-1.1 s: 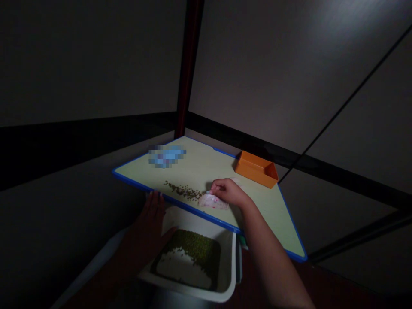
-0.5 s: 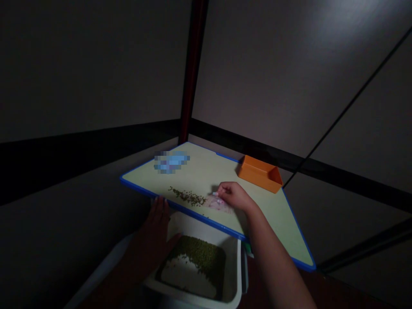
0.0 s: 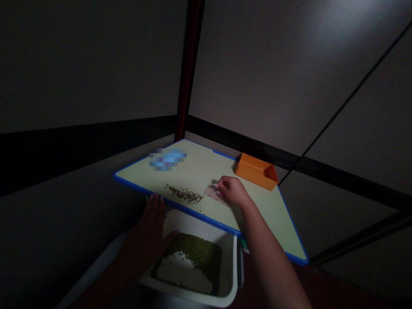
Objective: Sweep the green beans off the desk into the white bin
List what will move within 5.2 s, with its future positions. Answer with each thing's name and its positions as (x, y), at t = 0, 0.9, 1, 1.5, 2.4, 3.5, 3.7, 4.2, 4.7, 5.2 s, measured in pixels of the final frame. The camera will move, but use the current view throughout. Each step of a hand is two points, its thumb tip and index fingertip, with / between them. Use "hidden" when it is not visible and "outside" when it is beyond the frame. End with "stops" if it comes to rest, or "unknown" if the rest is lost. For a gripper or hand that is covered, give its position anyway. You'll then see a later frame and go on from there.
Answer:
pink patterned card: (216, 193) (216, 200) (217, 198) (216, 198) (213, 195) (213, 198) (214, 199) (214, 201) (211, 202) (212, 209)
right hand: (216, 185)/(219, 190) (213, 191)/(217, 194) (213, 191)/(217, 194) (214, 189)/(217, 193) (213, 187)/(215, 191) (212, 190)/(216, 194) (211, 192)/(215, 195) (211, 193)/(216, 196) (209, 195)/(214, 197) (210, 202)/(213, 202)

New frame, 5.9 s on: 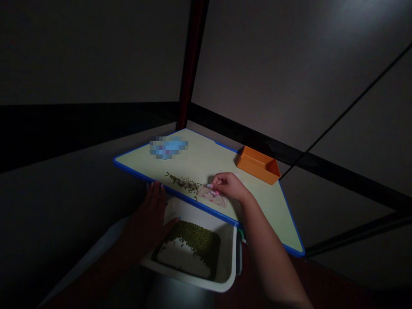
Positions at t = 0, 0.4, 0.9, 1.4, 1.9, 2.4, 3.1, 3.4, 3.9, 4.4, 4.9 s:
pink patterned card: (212, 196) (210, 198) (208, 195) (208, 192) (208, 191) (214, 183) (211, 188) (212, 189) (210, 193) (215, 197) (217, 194)
right hand: (208, 188)/(213, 189) (204, 190)/(208, 192) (203, 187)/(208, 189) (204, 183)/(208, 186) (206, 181)/(209, 185) (217, 173)/(218, 179) (210, 178)/(213, 182) (211, 179)/(215, 183) (207, 184)/(211, 186) (212, 190)/(217, 191) (213, 186)/(219, 189)

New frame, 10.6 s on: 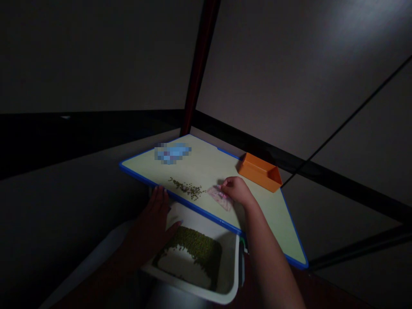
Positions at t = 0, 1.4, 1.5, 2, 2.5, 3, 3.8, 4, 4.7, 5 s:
pink patterned card: (220, 198) (220, 202) (220, 200) (219, 201) (221, 200) (217, 202) (214, 204) (214, 204) (210, 205) (211, 203)
right hand: (220, 188)/(223, 191) (217, 194)/(222, 197) (219, 192)/(223, 196) (216, 192)/(220, 195) (218, 191)/(223, 194) (215, 193)/(220, 196) (209, 194)/(214, 197) stops

